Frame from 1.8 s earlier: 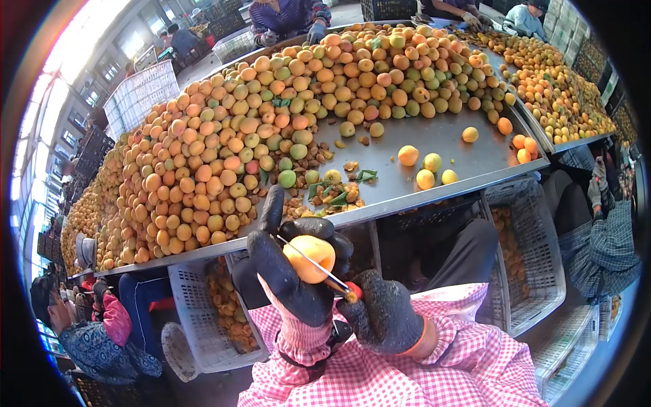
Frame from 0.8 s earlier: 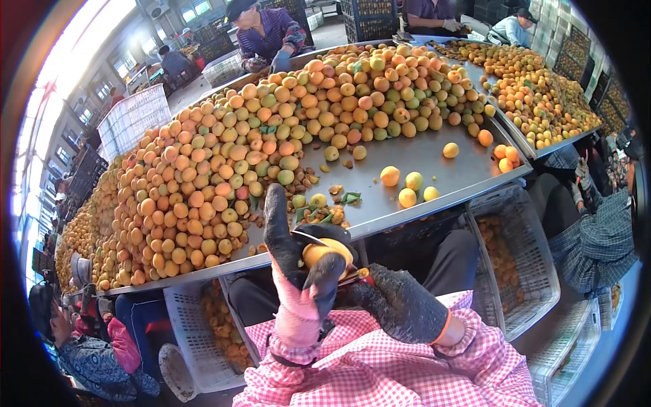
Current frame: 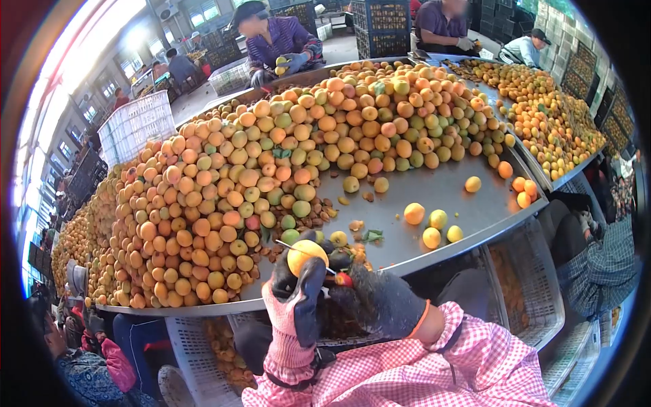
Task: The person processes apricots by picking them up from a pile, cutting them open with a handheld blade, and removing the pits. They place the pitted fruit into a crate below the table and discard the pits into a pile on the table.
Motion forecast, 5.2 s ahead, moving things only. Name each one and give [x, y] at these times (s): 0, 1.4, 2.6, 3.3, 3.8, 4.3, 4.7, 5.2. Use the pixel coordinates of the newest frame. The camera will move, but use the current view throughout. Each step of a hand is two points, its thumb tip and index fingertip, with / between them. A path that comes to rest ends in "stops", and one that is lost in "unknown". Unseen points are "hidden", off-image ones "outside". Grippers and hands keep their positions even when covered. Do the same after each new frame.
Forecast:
red-handled curved pitting knife: [341, 278] [309, 218] [362, 218] [344, 235] [332, 239] [388, 198] [490, 174] [499, 188]
orange apricot: [306, 258] [300, 234] [304, 230] [307, 229] [305, 237] [241, 272] hidden hidden
left hand: [313, 261]/[307, 242] [296, 232]/[295, 216] [311, 228]/[297, 204] [317, 237]/[303, 212] [314, 235]/[311, 216] [219, 253]/[237, 244] [196, 308]/[185, 296] [415, 220]/[411, 193]
right hand: [337, 291]/[343, 281] [301, 237]/[305, 219] [339, 226]/[336, 212] [317, 230]/[320, 227] [320, 240]/[316, 223] [371, 196]/[375, 200] [506, 156]/[487, 170] [509, 167]/[497, 178]

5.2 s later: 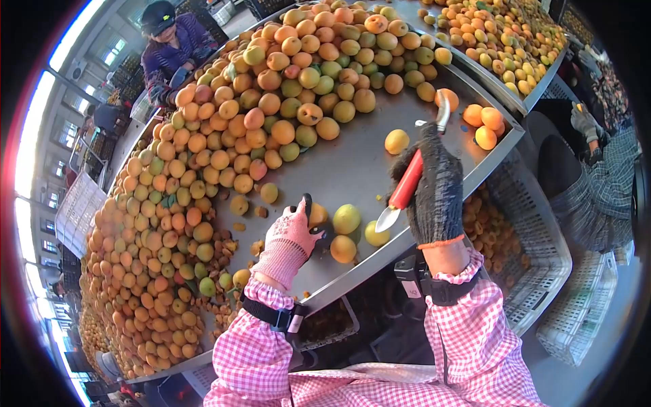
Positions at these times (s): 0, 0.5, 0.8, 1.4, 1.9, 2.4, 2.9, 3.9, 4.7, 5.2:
red-handled curved pitting knife: [415, 171] [264, 313] [262, 406] outside outside outside outside [208, 375] [186, 316] [180, 310]
yellow-orange apricot: [316, 216] [228, 348] [248, 397] outside outside outside outside [177, 366] [178, 316] [178, 322]
left hand: [316, 231]/[301, 196] [195, 352]/[216, 311] [232, 395]/[235, 375] outside outside outside outside [176, 381]/[168, 350] [176, 323]/[176, 310] [179, 333]/[169, 298]
right hand: [426, 125]/[409, 149] [270, 341]/[270, 326] outside outside outside outside outside [208, 389]/[210, 377] [190, 327]/[191, 318] [181, 330]/[179, 314]

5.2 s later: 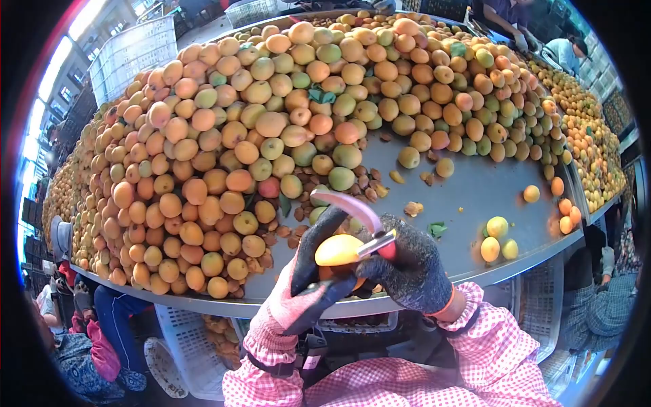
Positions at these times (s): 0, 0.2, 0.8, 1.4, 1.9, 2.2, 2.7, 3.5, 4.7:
red-handled curved pitting knife: [380, 240] [394, 216] [443, 243] [423, 291] [439, 280] [455, 279] [437, 284] [432, 272] [579, 227]
yellow-orange apricot: [340, 255] [364, 245] [322, 227] [339, 233] [325, 231] [320, 229] [328, 236] [325, 214] hidden
left hand: [353, 275]/[337, 211] [376, 252]/[363, 211] [286, 209]/[309, 185] [304, 209]/[328, 194] [292, 217]/[315, 192] [283, 219]/[295, 192] [300, 211]/[327, 202] [295, 192]/[330, 197] [502, 232]/[493, 200]
right hand: [358, 271]/[362, 244] [373, 241]/[374, 222] [404, 261]/[407, 236] [393, 286]/[395, 267] [403, 282]/[405, 255] [444, 272]/[428, 256] [403, 283]/[402, 268] [396, 286]/[385, 252] [590, 217]/[575, 215]

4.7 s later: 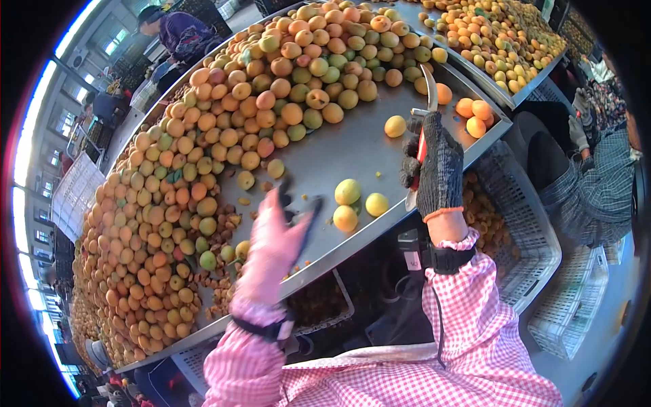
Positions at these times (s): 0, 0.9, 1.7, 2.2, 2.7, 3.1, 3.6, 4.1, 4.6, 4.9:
red-handled curved pitting knife: [424, 137] [267, 360] [234, 405] outside outside outside [272, 394] [248, 406] [244, 379] [197, 319]
yellow-green apricot: [347, 191] [222, 360] outside outside [225, 404] outside [222, 404] outside [193, 393] [157, 319]
left hand: [303, 211]/[283, 186] [243, 353]/[191, 321] outside/[199, 389] [175, 406]/[199, 388] [239, 389]/[169, 374] outside/[222, 388] outside/[211, 367] outside/[204, 380] [186, 401]/[190, 355] [143, 328]/[160, 294]
right hand: [435, 112]/[412, 127] [276, 385]/[265, 363] outside outside outside outside outside/[269, 393] outside/[240, 403] [249, 396]/[240, 380] [199, 336]/[201, 315]

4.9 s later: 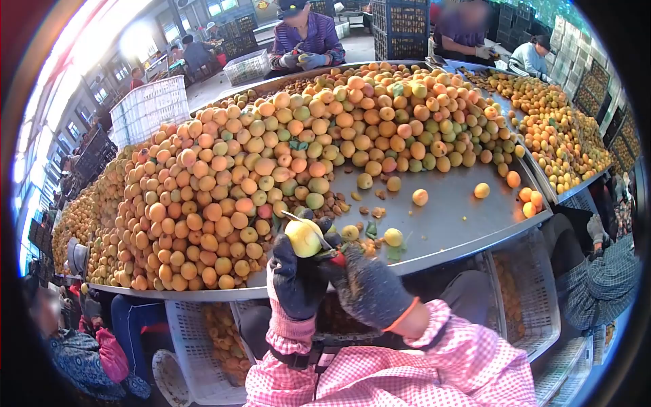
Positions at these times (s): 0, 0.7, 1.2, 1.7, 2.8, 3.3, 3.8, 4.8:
red-handled curved pitting knife: [336, 256] [302, 232] [264, 222] [282, 220] [312, 216] [291, 223] [270, 230] hidden
yellow-green apricot: [303, 237] [285, 230] [245, 220] [266, 212] [293, 212] [307, 223] [255, 217] [270, 223]
left hand: [278, 239]/[308, 219] [284, 227]/[288, 222] [234, 228]/[242, 218] [263, 226]/[265, 217] [288, 207]/[293, 204] [313, 226]/[296, 219] [249, 232]/[252, 219] [274, 222]/[269, 216]
right hand: [333, 273]/[338, 256] [304, 245]/[306, 242] [260, 248]/[264, 232] [270, 231]/[284, 227] [306, 228]/[313, 224] [333, 249]/[328, 245] [277, 250]/[272, 248] [299, 244]/[289, 237]

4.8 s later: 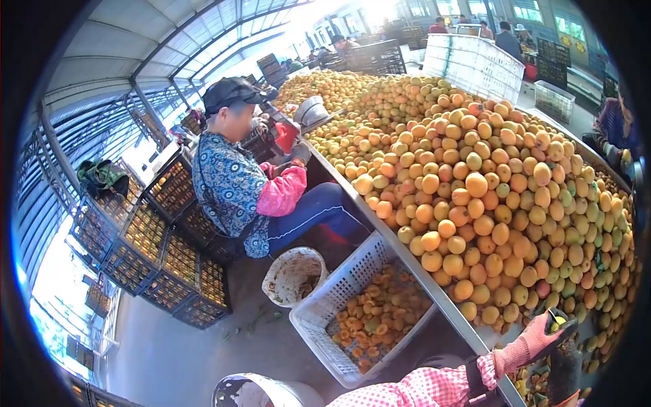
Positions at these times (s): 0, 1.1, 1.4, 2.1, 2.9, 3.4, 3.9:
yellow-green apricot: [556, 325] [543, 313] [546, 317] [568, 357] [583, 356] [583, 371] hidden
left hand: [561, 330]/[561, 317] [550, 317]/[539, 299] [544, 331]/[536, 295] [566, 353]/[586, 335] [583, 355]/[587, 346] [573, 322]/[574, 322] [476, 365]/[472, 341]
right hand: [551, 365]/[553, 351] [535, 355]/[545, 325] [520, 346]/[529, 327] [554, 368]/[579, 341] [583, 359]/[588, 352] [585, 378]/[581, 369] unknown

